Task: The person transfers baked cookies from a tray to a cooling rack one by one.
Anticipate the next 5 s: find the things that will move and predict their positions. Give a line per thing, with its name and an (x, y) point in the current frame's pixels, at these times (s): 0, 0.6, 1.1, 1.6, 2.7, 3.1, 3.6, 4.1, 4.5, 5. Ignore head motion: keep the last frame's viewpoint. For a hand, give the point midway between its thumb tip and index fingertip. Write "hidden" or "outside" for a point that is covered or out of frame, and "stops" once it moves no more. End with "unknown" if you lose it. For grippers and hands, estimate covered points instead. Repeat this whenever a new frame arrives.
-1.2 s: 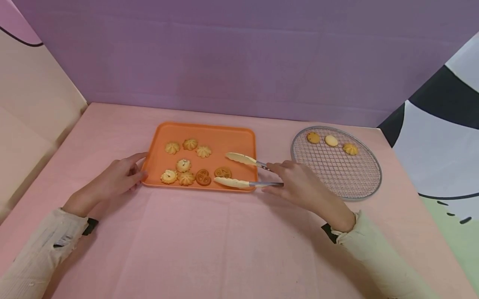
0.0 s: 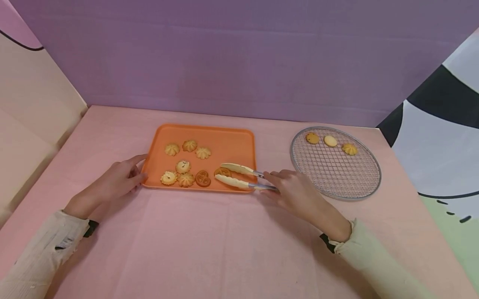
metal tongs with cream tips: (250, 179) (254, 176) (263, 174) (276, 172) (307, 163) (320, 161) (331, 160) stops
golden pretzel-shaped cookie: (222, 173) (225, 170) (234, 166) (246, 162) (281, 149) (295, 145) (307, 145) (307, 147) stops
right hand: (271, 183) (274, 181) (283, 180) (294, 180) (326, 173) (336, 168) (346, 169) stops

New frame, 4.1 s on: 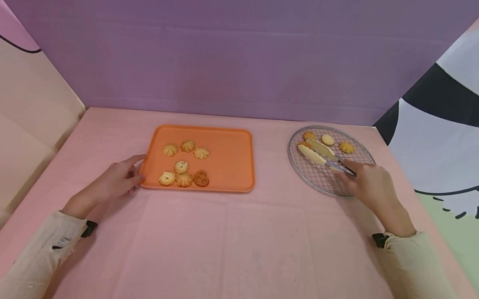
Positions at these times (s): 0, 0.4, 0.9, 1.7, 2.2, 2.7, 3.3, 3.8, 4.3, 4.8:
metal tongs with cream tips: (329, 160) (329, 160) (327, 159) (291, 166) (265, 172) (243, 173) (235, 172) (234, 170) (231, 174) (229, 176)
brown pretzel-shaped cookie: (201, 178) (201, 178) (201, 178) (201, 178) (201, 178) (201, 178) (201, 178) (204, 173) (205, 170) (206, 169)
right hand: (344, 168) (344, 169) (342, 168) (308, 172) (284, 177) (262, 178) (252, 175) (250, 174) (251, 178) (250, 181)

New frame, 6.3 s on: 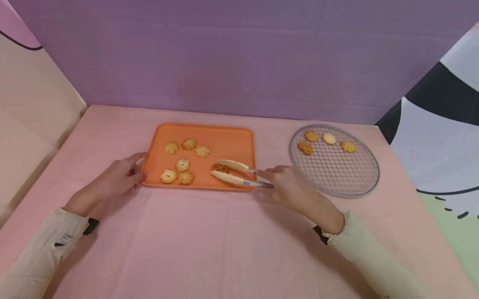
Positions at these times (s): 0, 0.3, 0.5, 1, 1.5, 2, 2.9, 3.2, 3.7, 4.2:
metal tongs with cream tips: (245, 176) (253, 173) (260, 173) (281, 172) (301, 170) (328, 166) (352, 166) (350, 167) (350, 168) (350, 163)
brown pretzel-shaped cookie: (220, 169) (227, 164) (234, 164) (253, 159) (273, 156) (301, 149) (327, 148) (327, 151) stops
right hand: (265, 181) (271, 179) (278, 180) (299, 181) (316, 179) (344, 177) (365, 176) stops

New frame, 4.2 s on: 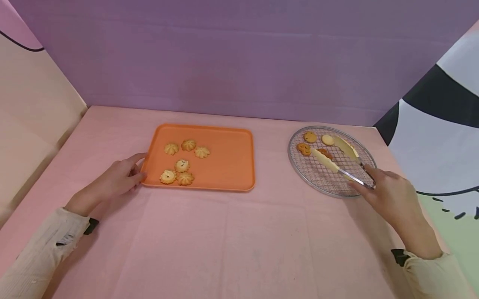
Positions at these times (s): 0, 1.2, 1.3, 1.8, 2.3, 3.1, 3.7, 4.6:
metal tongs with cream tips: (348, 164) (294, 164) (287, 166) (255, 167) (235, 158) (225, 154) (229, 153) (251, 153)
golden swirl cookie: (202, 152) (202, 152) (202, 152) (202, 152) (202, 152) (202, 152) (208, 148) (227, 145)
right hand: (361, 175) (310, 172) (306, 173) (274, 172) (254, 162) (245, 160) (248, 158) (269, 159)

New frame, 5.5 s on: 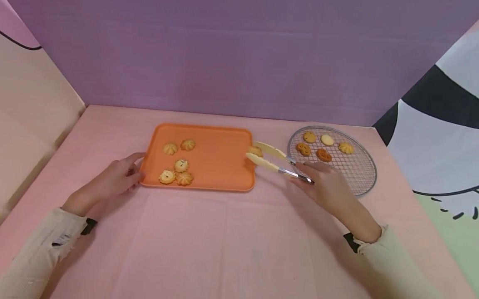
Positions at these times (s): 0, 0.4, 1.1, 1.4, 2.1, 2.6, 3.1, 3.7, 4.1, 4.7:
metal tongs with cream tips: (282, 163) (299, 166) (331, 167) (346, 170) (368, 172) (368, 174) (368, 174) (364, 169) (350, 165) (318, 161)
golden swirl cookie: (255, 152) (272, 153) (304, 151) (320, 153) (343, 154) (343, 158) stops
right hand: (300, 172) (314, 175) (344, 179) (360, 181) (382, 183) (380, 186) (379, 185) (376, 180) (363, 178) (336, 174)

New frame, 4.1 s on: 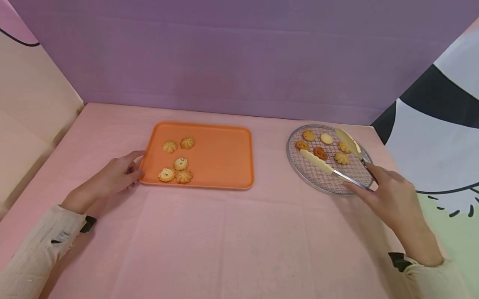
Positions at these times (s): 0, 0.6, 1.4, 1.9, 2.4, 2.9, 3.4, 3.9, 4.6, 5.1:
metal tongs with cream tips: (347, 163) (315, 159) (265, 160) (238, 151) (224, 149) (220, 146) (210, 145) (208, 148) (217, 145) (233, 149)
golden swirl cookie: (187, 143) (187, 143) (187, 143) (187, 143) (187, 143) (187, 143) (187, 143) (187, 143) (194, 141) (207, 142)
right hand: (360, 176) (332, 171) (284, 166) (256, 156) (243, 156) (239, 154) (228, 151) (227, 153) (236, 149) (251, 153)

